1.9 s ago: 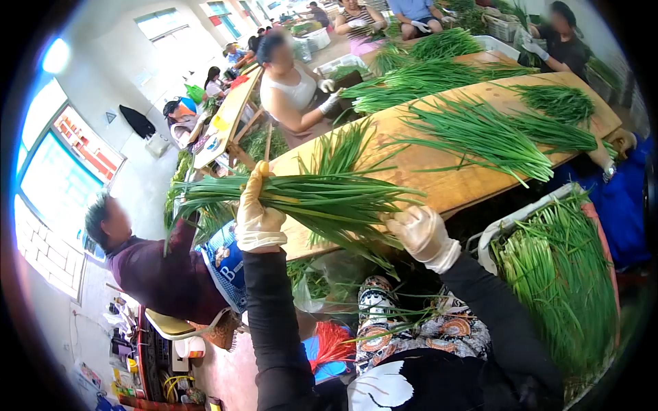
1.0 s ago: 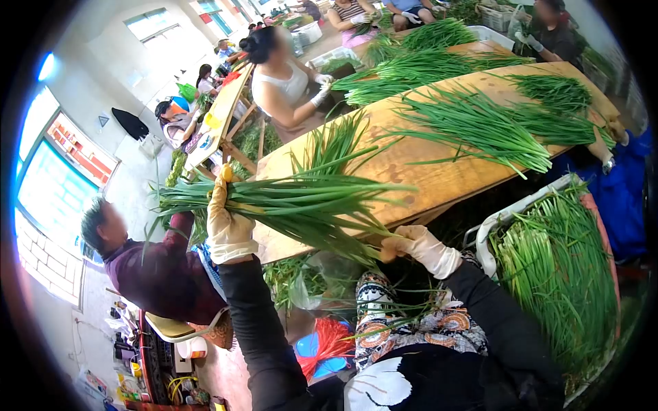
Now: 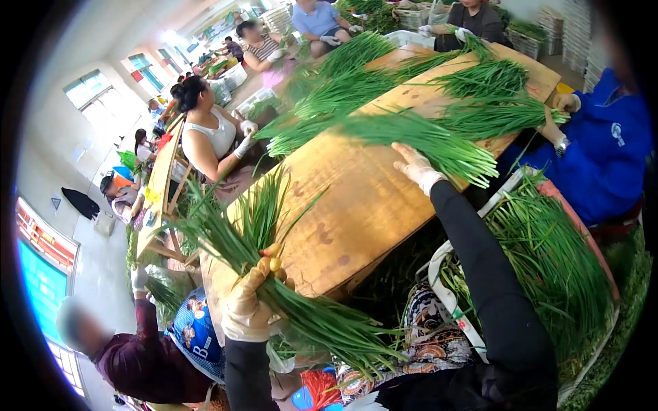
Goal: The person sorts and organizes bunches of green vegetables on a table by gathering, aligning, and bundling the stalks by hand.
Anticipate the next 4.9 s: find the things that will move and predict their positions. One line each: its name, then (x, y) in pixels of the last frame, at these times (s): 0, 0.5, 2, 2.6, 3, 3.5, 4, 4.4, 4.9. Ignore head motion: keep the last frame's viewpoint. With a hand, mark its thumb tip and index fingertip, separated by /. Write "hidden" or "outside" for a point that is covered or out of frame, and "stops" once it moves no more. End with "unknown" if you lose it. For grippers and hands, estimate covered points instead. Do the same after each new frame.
bunch of long green chives: (280, 293) (329, 215) (321, 243) (325, 248) (323, 248) (320, 256) (321, 254) (319, 262) (320, 247)
left hand: (263, 260)/(270, 247) (274, 196)/(272, 195) (355, 302)/(359, 292) (331, 313)/(344, 302) (303, 310)/(338, 299) (313, 310)/(349, 295) (330, 304)/(351, 292) (340, 307)/(356, 293) (327, 293)/(339, 290)
right hand: (395, 163)/(397, 142) (406, 176)/(401, 172) (381, 223)/(389, 191) (387, 254)/(395, 251) (354, 296)/(366, 289) (355, 342)/(363, 340) (372, 386)/(388, 384) (348, 350)/(371, 344) (371, 277)/(381, 275)

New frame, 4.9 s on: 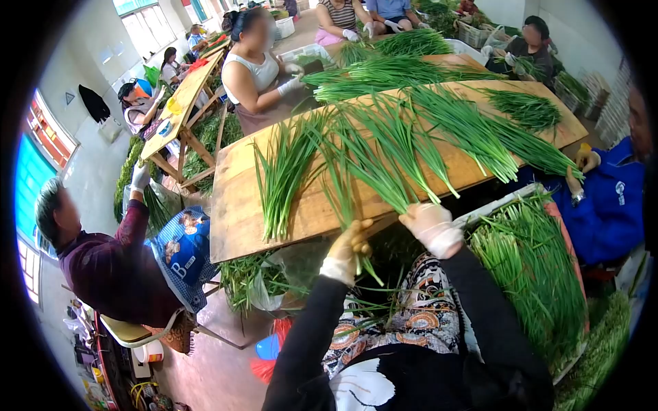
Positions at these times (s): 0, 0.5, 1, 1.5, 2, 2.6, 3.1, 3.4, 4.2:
bunch of long green chives: (365, 177) (349, 201) (347, 205) (298, 197) (330, 196) (342, 195) (356, 199) (354, 202) (354, 205)
left hand: (361, 220)/(371, 222) (368, 240)/(377, 236) (369, 237)/(377, 235) (330, 210)/(334, 210) (347, 225)/(364, 226) (368, 226)/(374, 221) (376, 238)/(380, 235) (375, 248)/(378, 239) (373, 249)/(377, 242)
right hand: (401, 219)/(409, 221) (373, 264)/(383, 269) (378, 258)/(394, 259) (410, 309)/(422, 307) (418, 186)/(423, 192) (399, 213)/(411, 218) (384, 253)/(391, 254) (401, 244)/(401, 254) (414, 196)/(408, 200)

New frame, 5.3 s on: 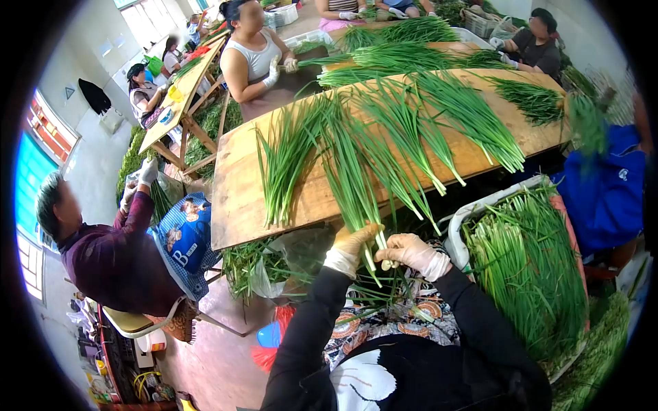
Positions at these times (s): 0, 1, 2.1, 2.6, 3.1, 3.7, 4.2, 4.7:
bunch of long green chives: (352, 190) (354, 187) (351, 181) (304, 167) (299, 161) (352, 174) (337, 147) (367, 169)
left hand: (377, 227)/(373, 222) (377, 223)/(375, 218) (369, 208)/(374, 205) (331, 193)/(329, 184) (320, 198)/(320, 187) (372, 212)/(376, 206) (368, 182)/(371, 178) (390, 205)/(393, 198)
right hand: (381, 254)/(385, 256) (388, 250)/(393, 256) (384, 233)/(380, 243) (387, 272)/(405, 268) (373, 246)/(379, 248) (386, 243)/(388, 245) (418, 290)/(416, 284) (398, 256)/(400, 254)

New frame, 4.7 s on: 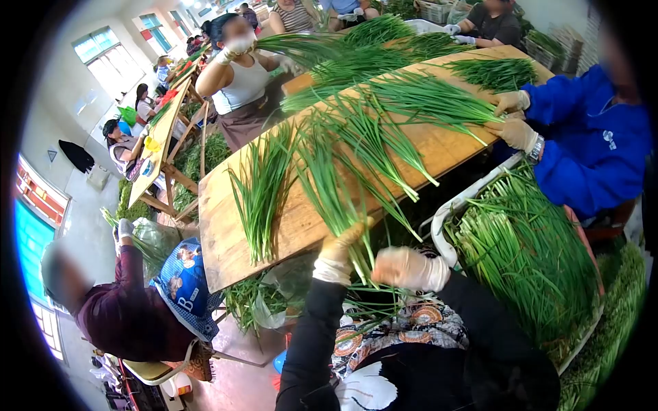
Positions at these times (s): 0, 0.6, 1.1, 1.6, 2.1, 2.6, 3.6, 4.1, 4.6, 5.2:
bunch of long green chives: (331, 195) (327, 200) (319, 207) (320, 203) (318, 197) (327, 200) (313, 200) (329, 202) stops
left hand: (360, 226)/(363, 218) (354, 237)/(363, 232) (354, 229)/(355, 224) (345, 236)/(354, 229) (339, 234)/(346, 226) (358, 230)/(362, 229) (342, 226)/(342, 214) (362, 231)/(359, 225) (355, 227)/(355, 223) (355, 224)/(358, 218)
right hand: (375, 275)/(378, 272) (393, 235)/(403, 242) (387, 247)/(391, 256) (407, 202)/(427, 198) (393, 214)/(392, 222) (373, 253)/(370, 259) (394, 271)/(387, 274) (370, 256)/(384, 256) (366, 246)/(377, 244) (369, 253)/(366, 233)

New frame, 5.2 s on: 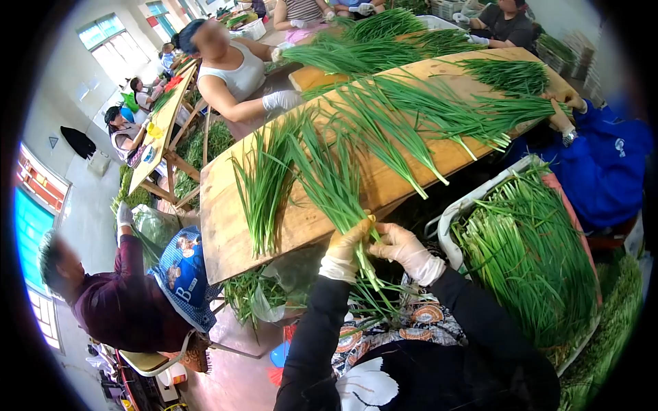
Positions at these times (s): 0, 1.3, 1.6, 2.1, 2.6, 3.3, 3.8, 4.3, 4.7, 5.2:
bunch of long green chives: (337, 193) (326, 179) (326, 185) (319, 181) (343, 184) (303, 189) (328, 186) (292, 184) (323, 184) (317, 185)
left hand: (364, 220)/(366, 213) (366, 203)/(367, 198) (357, 216)/(360, 208) (350, 220)/(359, 212) (370, 225)/(371, 219) (334, 216)/(339, 213) (357, 220)/(360, 219) (333, 206)/(334, 204) (356, 217)/(358, 211) (351, 215)/(354, 212)
right hand: (377, 250)/(374, 229) (407, 283)/(406, 285) (416, 238)/(443, 228) (413, 198)/(409, 213) (374, 243)/(381, 248) (377, 208)/(372, 227) (367, 249)/(377, 248) (391, 291)/(403, 293) (368, 247)/(370, 240) (391, 272)/(394, 250)

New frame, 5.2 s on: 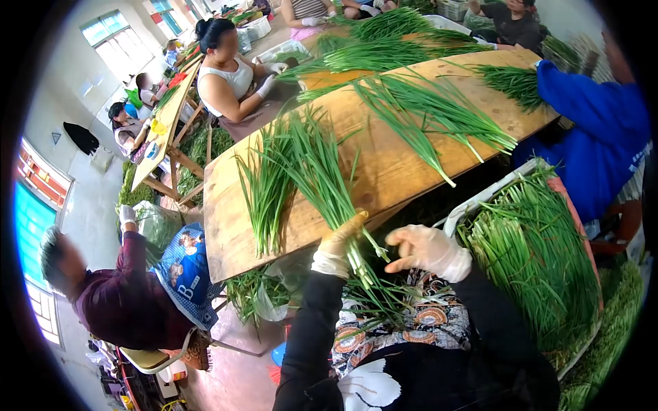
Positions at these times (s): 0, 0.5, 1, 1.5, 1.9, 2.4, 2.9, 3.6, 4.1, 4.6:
bunch of long green chives: (324, 185) (322, 185) (334, 187) (335, 162) (325, 174) (353, 183) (319, 181) (297, 177) (315, 174) (325, 170)
left hand: (358, 216)/(360, 213) (359, 217)/(361, 213) (365, 221)/(367, 211) (368, 224)/(369, 204) (361, 216)/(365, 209) (377, 217)/(379, 218) (363, 215)/(361, 212) (323, 212)/(322, 213) (338, 223)/(334, 213) (344, 218)/(343, 210)
right hand: (397, 275)/(400, 253) (405, 311)/(398, 310) (385, 255)/(388, 246) (389, 256)/(380, 267) (441, 186)/(454, 183) (393, 262)/(407, 259) (395, 241)/(405, 246) (406, 209)/(398, 203) (434, 124)/(432, 121) (401, 291)/(387, 280)

